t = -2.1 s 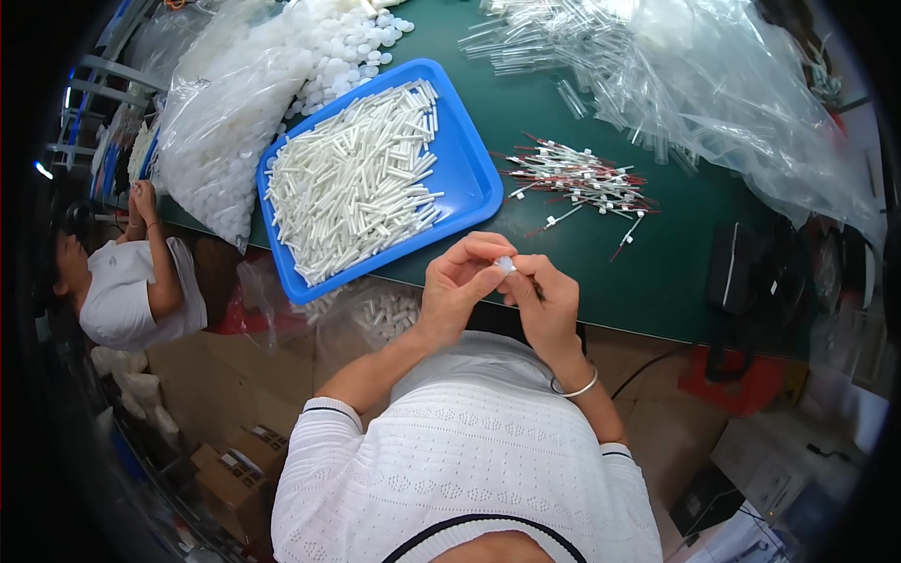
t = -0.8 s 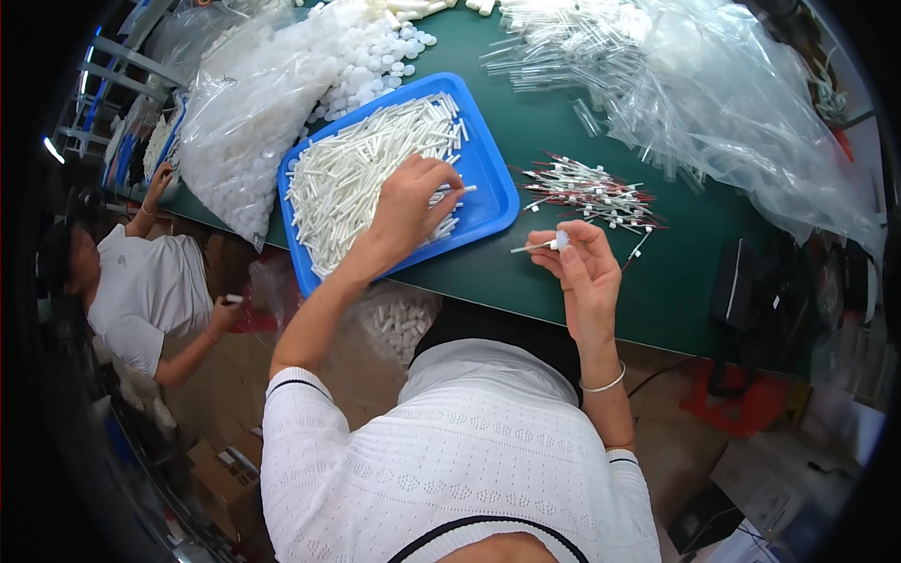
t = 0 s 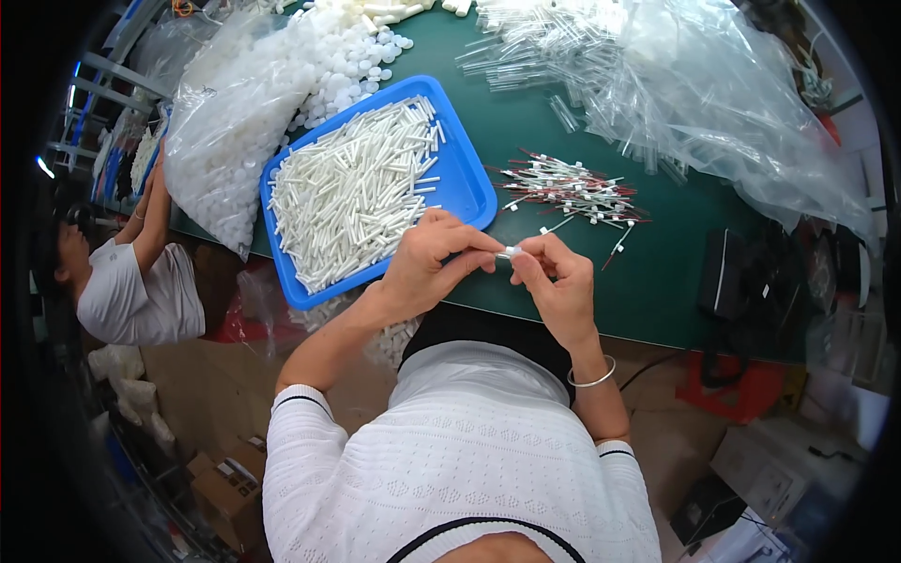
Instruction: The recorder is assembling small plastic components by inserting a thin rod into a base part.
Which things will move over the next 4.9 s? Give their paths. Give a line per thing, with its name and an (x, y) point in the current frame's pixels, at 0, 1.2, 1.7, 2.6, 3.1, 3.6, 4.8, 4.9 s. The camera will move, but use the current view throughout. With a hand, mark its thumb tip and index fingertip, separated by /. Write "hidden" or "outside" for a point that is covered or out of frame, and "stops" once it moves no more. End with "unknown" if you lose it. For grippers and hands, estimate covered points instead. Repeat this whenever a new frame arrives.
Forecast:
translucent round cap: (515, 253) (571, 245) (538, 228) (540, 256) (532, 261) (591, 270) (523, 305) (519, 311)
thin rod with red wire and white plug: (505, 253) (561, 247) (530, 229) hidden hidden hidden hidden hidden
thin white sleeve: (497, 253) (542, 244) hidden hidden hidden hidden hidden hidden
white foam cylinder: hidden hidden (497, 231) (507, 259) (507, 257) (569, 255) (510, 304) (508, 309)
left hand: (485, 257)/(494, 252) (387, 16)/(385, 15) (496, 242)/(498, 221) (485, 271)/(498, 251) (496, 265)/(499, 246) (550, 126)/(557, 113) (507, 305)/(507, 305) (505, 310)/(504, 306)
right hand: (512, 260)/(517, 252) (569, 252)/(568, 233) (544, 232)/(534, 215) (554, 257)/(535, 245) (528, 274)/(533, 252) (575, 268)/(579, 246) (529, 307)/(528, 299) (523, 311)/(520, 305)

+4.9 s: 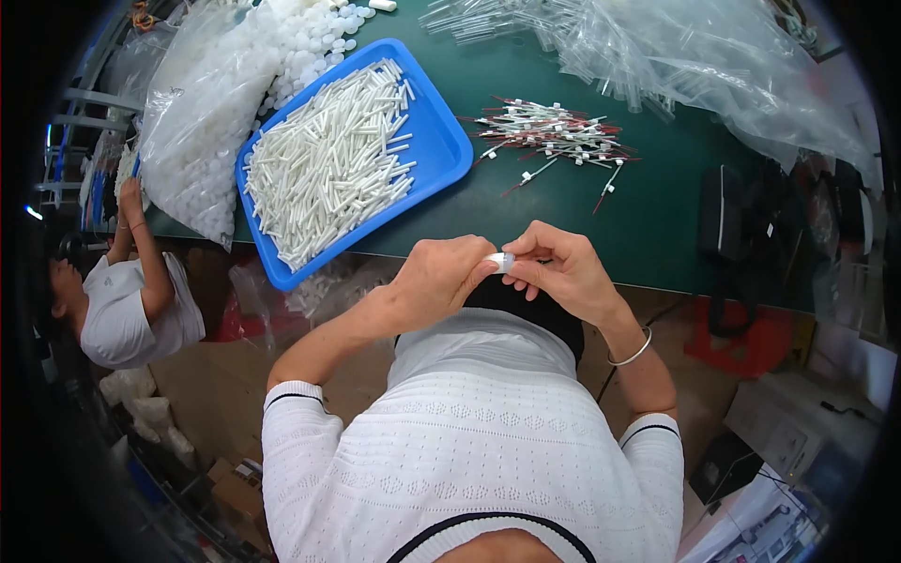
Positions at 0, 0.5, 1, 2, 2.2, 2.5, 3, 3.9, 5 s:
translucent round cap: (508, 263) (500, 260) (504, 245) hidden hidden hidden hidden hidden hidden
thin rod with red wire and white plug: (611, 186) (611, 186) (611, 186) (589, 211) (593, 215) (551, 210) (511, 222) (535, 195) (498, 217)
translucent round cap: hidden hidden hidden hidden hidden hidden hidden (452, 113) (486, 213)
left hand: (492, 263)/(492, 260) (492, 274)/(490, 252) (484, 243)/(501, 291) (356, 58)/(361, 58) (351, 28)/(351, 29) (354, 28)/(354, 25) (352, 28)/(354, 28) (436, 98)/(442, 97) (480, 223)/(490, 201)
right hand: (512, 262)/(509, 257) (503, 269)/(496, 248) (504, 252)/(496, 237) (585, 215)/(587, 210) (587, 219)/(586, 200) (549, 219)/(540, 217) (514, 227)/(505, 227) (531, 204)/(520, 210) (498, 226)/(500, 226)

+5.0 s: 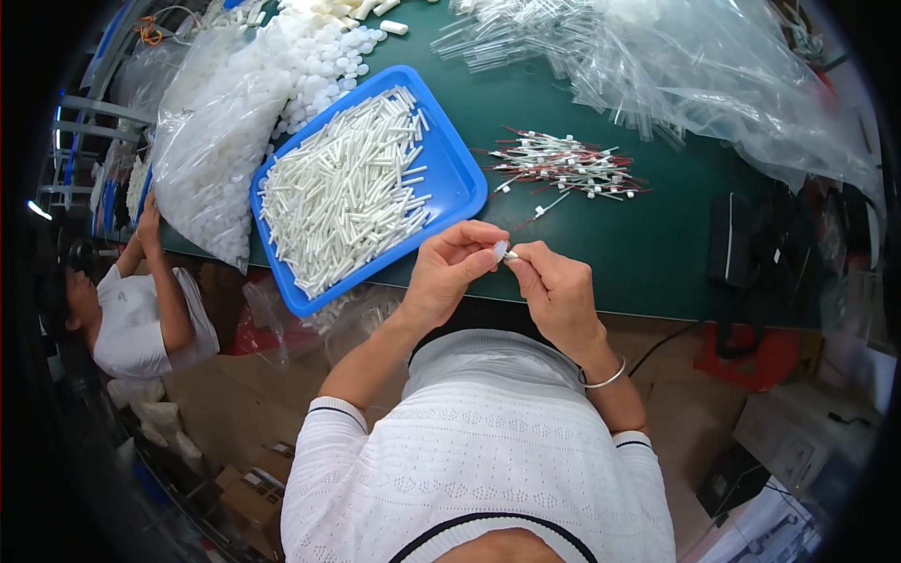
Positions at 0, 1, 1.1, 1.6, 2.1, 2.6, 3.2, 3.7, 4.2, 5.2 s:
thin rod with red wire and white plug: (511, 255) (544, 256) (543, 251) (517, 246) (536, 198) (508, 217) (545, 185) (553, 189) (538, 229) hidden
translucent round cap: (500, 249) (563, 245) (563, 240) (535, 235) (560, 194) (522, 215) (556, 183) (562, 189) (548, 229) (577, 247)
thin white sleeve: hidden hidden hidden hidden (459, 170) (495, 216) (523, 183) (532, 187) hidden hidden
white foam cylinder: (394, 27) (394, 27) (394, 27) (394, 27) (394, 27) (394, 27) (433, 77) (482, 147) (506, 230) (552, 236)
left hand: (494, 259)/(503, 237) (370, 38)/(368, 38) (370, 39)/(368, 40) (401, 103)/(403, 100) (449, 182)/(460, 163) (479, 220)/(488, 210) (417, 42)/(427, 27) (481, 153)/(473, 134) (479, 235)/(486, 221) (490, 68)/(486, 57)
right hand: (512, 262)/(513, 262) (570, 243)/(552, 225) (568, 242)/(553, 223) (539, 239)/(529, 220) (559, 206)/(550, 173) (517, 227)/(519, 206) (543, 200)/(543, 172) (564, 194)/(551, 175) (554, 228)/(536, 214) (560, 249)/(566, 233)

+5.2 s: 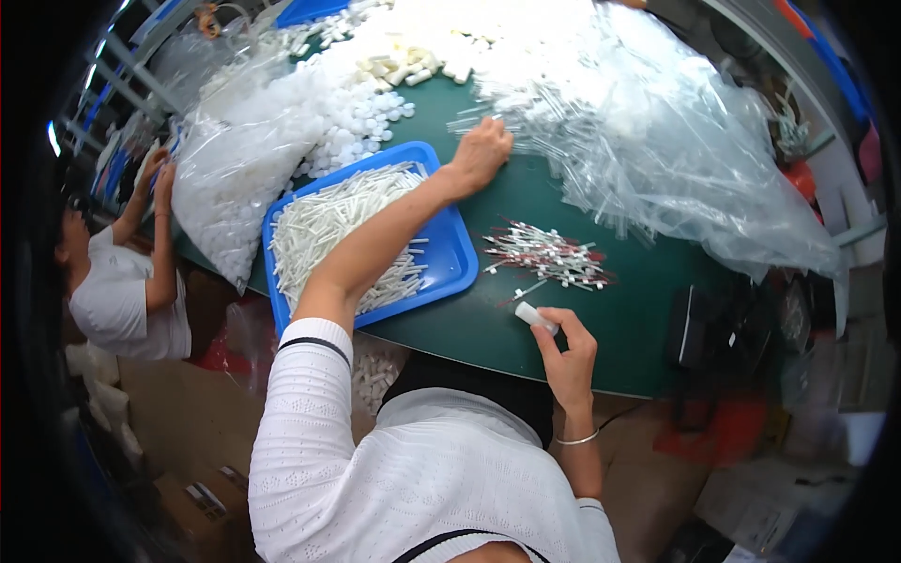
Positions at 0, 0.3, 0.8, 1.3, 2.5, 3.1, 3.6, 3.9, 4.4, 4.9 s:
translucent round cap: (550, 327) (577, 299) (523, 347) (504, 356) (535, 388) (537, 379) (524, 382) (515, 384) (490, 372) hidden
white foam cylinder: (531, 315) (561, 288) (499, 344) (495, 355) (530, 408) (535, 399) (522, 401) (512, 407) (483, 395) hidden
clear plastic tube: hidden hidden (493, 336) (488, 353) (529, 408) (532, 398) (520, 400) (511, 406) (484, 395) hidden
left hand: (502, 157)/(500, 146) (514, 201)/(514, 187) (500, 349)/(507, 331) (490, 350)/(488, 354) (530, 394)/(535, 404) (531, 380)/(543, 387) (526, 375)/(528, 382) (506, 383)/(517, 386) (481, 380)/(494, 383) (361, 384)/(358, 371)
right hand: (536, 327)/(543, 314) (564, 300)/(568, 281) (515, 349)/(517, 329) (506, 358)/(508, 352) (544, 401)/(514, 411) (549, 387)/(523, 397) (541, 383)/(515, 417) (518, 409)/(517, 403) (486, 410)/(499, 372) (530, 301)/(524, 286)

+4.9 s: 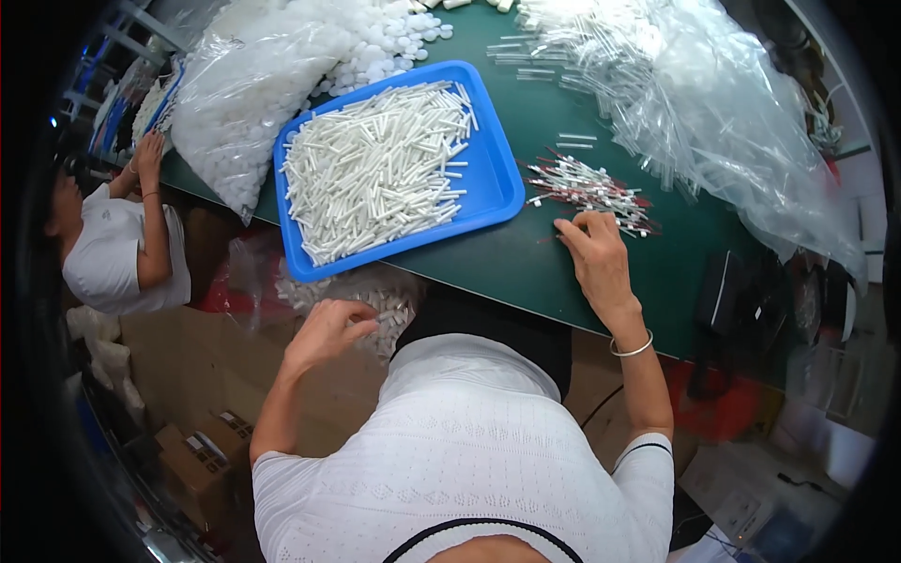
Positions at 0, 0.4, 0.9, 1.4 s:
thin rod with red wire and white plug: (568, 238) (566, 247) (563, 260) (546, 278)
translucent round cap: hidden hidden (475, 127) (512, 254)
left hand: (375, 326)/(372, 312) (405, 61)/(402, 57) (465, 125)/(463, 124) (497, 247)/(516, 234)
right hand: (568, 241)/(563, 224) (582, 239)/(587, 236) (561, 266)/(555, 263) (547, 287)/(552, 287)

